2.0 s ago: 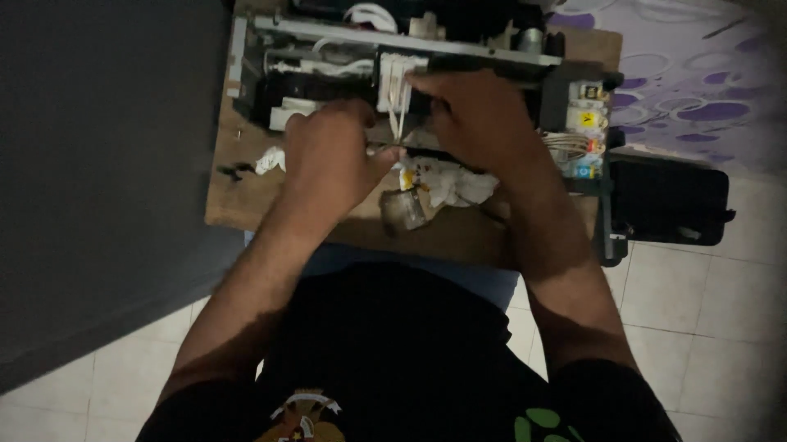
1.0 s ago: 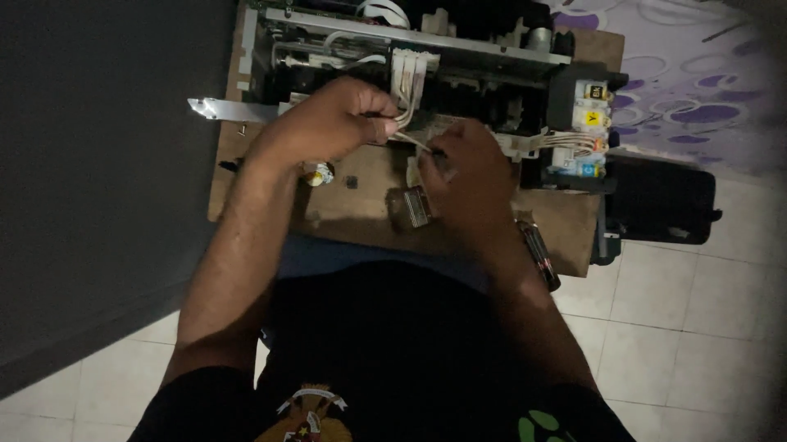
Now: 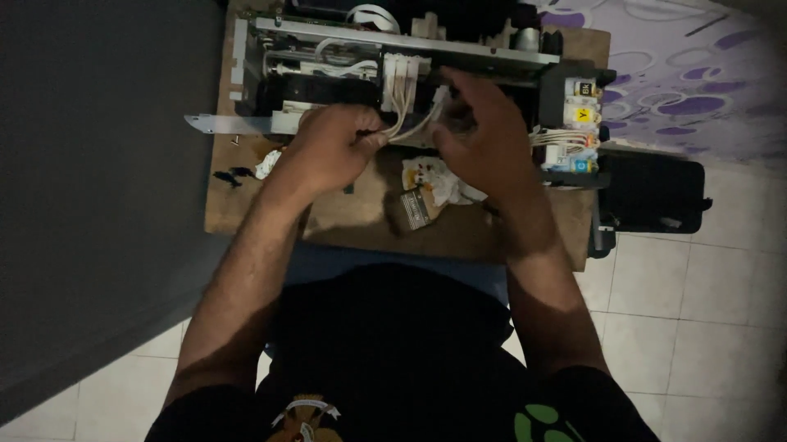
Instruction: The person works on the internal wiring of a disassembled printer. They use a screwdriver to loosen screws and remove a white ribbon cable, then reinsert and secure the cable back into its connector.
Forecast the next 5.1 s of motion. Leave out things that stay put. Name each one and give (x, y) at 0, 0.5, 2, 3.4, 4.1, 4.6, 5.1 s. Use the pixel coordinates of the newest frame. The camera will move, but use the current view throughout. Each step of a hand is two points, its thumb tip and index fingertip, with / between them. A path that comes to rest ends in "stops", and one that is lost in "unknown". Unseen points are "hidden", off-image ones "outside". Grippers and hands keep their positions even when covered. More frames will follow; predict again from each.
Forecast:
bundle of white ink tubes: (396, 133) (399, 128) (392, 119) (403, 125) (402, 126) (397, 108) (403, 119)
white plastic ink damper: (440, 101) (448, 97) (420, 68) stops
left hand: (384, 136)/(378, 147) (394, 131)/(394, 131) (387, 126)/(387, 121) (388, 128)/(397, 118) (394, 129)/(400, 129) (386, 105)/(382, 127) (390, 119)/(390, 128)
right hand: (434, 127)/(446, 71) (437, 126)/(458, 93) (415, 59)/(424, 52) (417, 85)/(435, 64) (422, 67)/(448, 91) (415, 69)/(442, 105) (416, 66)/(427, 100)

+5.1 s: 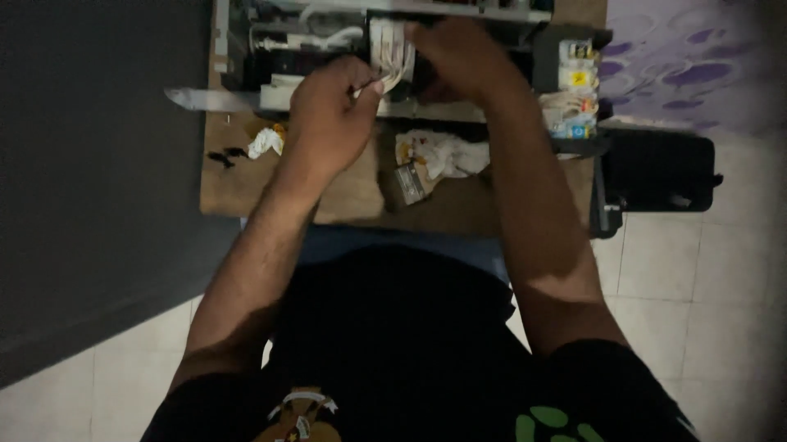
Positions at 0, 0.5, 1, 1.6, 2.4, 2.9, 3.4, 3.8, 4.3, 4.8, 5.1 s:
bundle of white ink tubes: (389, 82) (401, 96) (386, 74) (385, 82) (399, 81) stops
translucent plastic strip: (215, 99) (238, 90) (239, 84) (223, 88) (221, 89) (207, 110) (212, 113) (206, 101) (210, 98) (207, 112) (216, 95)
left hand: (375, 82)/(376, 93) (394, 101)/(390, 103) (369, 76)/(379, 94) (373, 89)/(386, 90) (391, 81)/(407, 74) (386, 95)/(378, 100) (385, 93)/(377, 113) (399, 92)/(391, 100) (397, 92)/(395, 93) (396, 92)/(395, 99) (392, 84)/(383, 92)
right hand: (401, 29)/(416, 67) (459, 121)/(464, 97) (435, 76)/(436, 24) (416, 97)/(401, 66) (410, 71)/(409, 49) (409, 73)/(419, 48) (409, 83)/(427, 62) (414, 81)/(412, 79) (414, 84)/(414, 76) (414, 83)/(419, 73) (410, 72)/(418, 67)

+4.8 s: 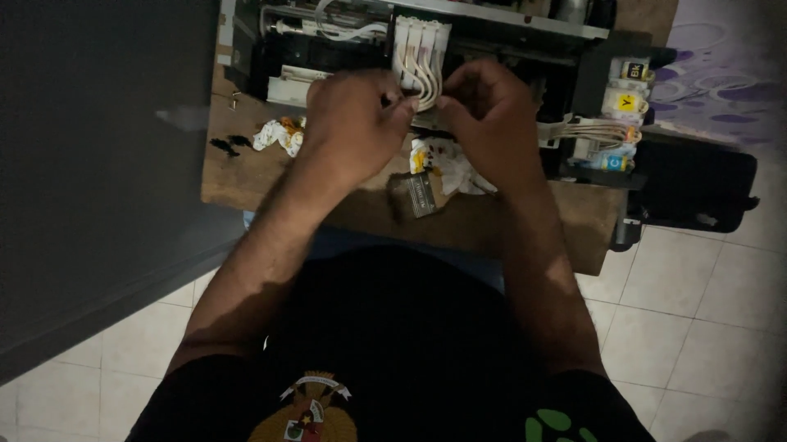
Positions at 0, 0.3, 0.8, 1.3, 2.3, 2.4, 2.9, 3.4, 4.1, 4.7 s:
translucent plastic strip: (205, 118) (216, 97) (216, 96) (210, 94) (212, 86) (213, 85) (214, 87) (214, 85) (213, 93) (209, 95)
left hand: (417, 108)/(415, 115) (414, 97)/(402, 104) (412, 97)/(411, 108) (408, 98)/(403, 87) (409, 97)/(400, 109) (404, 97)/(379, 121) (406, 99)/(397, 115) (429, 94)/(398, 123) (409, 94)/(367, 110) (405, 98)/(373, 116)
right hand: (438, 100)/(445, 90) (435, 88)/(445, 82) (423, 82)/(460, 52) (423, 87)/(454, 48) (424, 90)/(452, 49) (430, 95)/(452, 49) (427, 92)/(453, 49) (426, 95)/(451, 47) (422, 118)/(440, 85) (417, 118)/(420, 93)

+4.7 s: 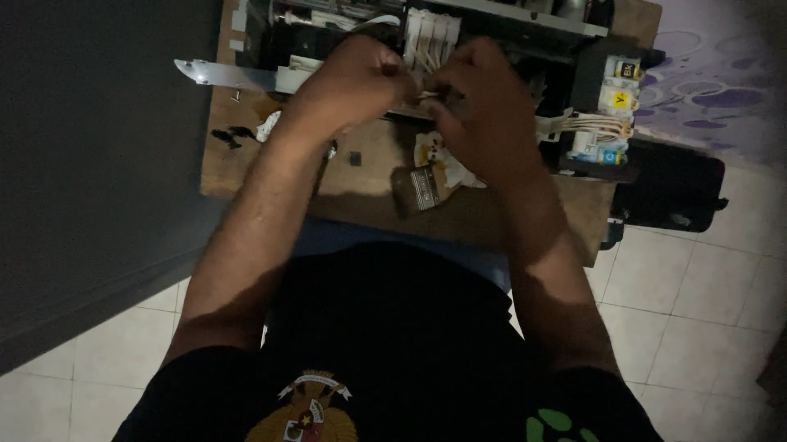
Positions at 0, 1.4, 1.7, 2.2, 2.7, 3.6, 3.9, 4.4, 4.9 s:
left hand: (418, 87)/(389, 102) (418, 92)/(403, 104) (424, 97)/(401, 119) (441, 99)/(415, 109) (440, 98)/(409, 120) (442, 90)/(411, 108) (424, 97)/(409, 105) (412, 94)/(404, 104) (407, 93)/(401, 94)
right hand: (427, 108)/(432, 83) (452, 78)/(442, 94) (434, 90)/(433, 86) (439, 95)/(466, 58) (447, 87)/(455, 69) (444, 85)/(457, 70) (448, 83)/(458, 64) (439, 92)/(454, 52) (439, 101)/(449, 73)

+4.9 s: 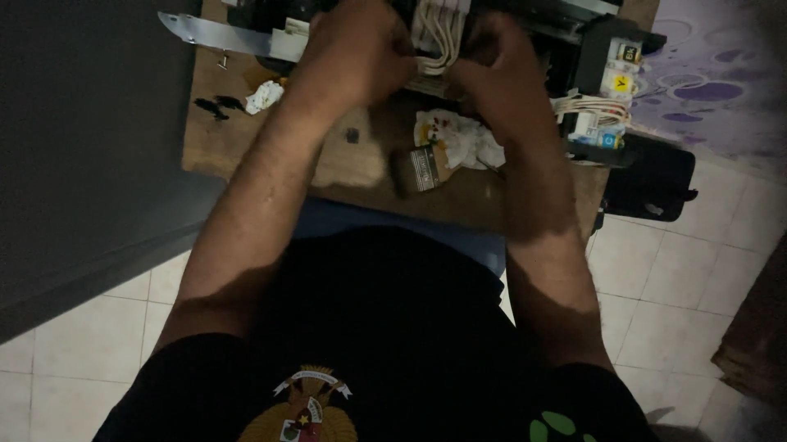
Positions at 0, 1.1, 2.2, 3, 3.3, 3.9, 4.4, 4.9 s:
translucent plastic strip: (215, 34) (220, 26) (218, 28) (372, 57) hidden hidden hidden hidden
left hand: (415, 64)/(408, 65) (446, 59)/(410, 80) (261, 62)/(223, 20) (392, 77)/(398, 51) (372, 68)/(418, 33) (378, 80)/(420, 25) (427, 67)/(437, 52) (413, 60)/(435, 48)
right hand: (450, 73)/(461, 43) (452, 53)/(465, 49) (413, 122)/(417, 58) (414, 114)/(419, 60) (437, 111)/(467, 43) (447, 65)/(459, 62) (455, 58)/(449, 49) (448, 81)/(445, 51)

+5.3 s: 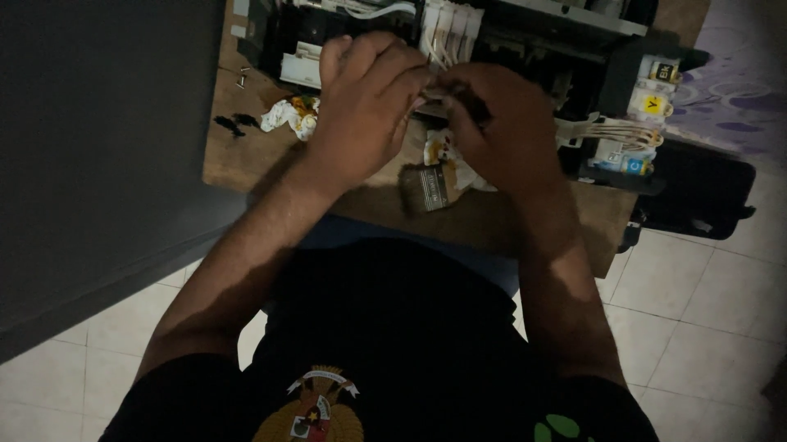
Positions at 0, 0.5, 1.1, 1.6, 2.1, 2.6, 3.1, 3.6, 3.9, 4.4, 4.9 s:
left hand: (416, 90)/(431, 72) (417, 92)/(427, 77) (429, 89)/(438, 70) (423, 95)/(431, 79) (418, 85)/(438, 66) (427, 94)/(422, 85) (434, 95)/(430, 81) (434, 96)/(431, 76) (427, 94)/(432, 76) (428, 85)/(412, 78) (421, 98)/(424, 98)
right hand: (448, 101)/(442, 79) (441, 99)/(439, 82) (454, 100)/(447, 86) (450, 102)/(447, 106) (453, 96)/(448, 95) (447, 94)/(442, 87) (444, 108)/(446, 87) (449, 91)/(450, 78) stops

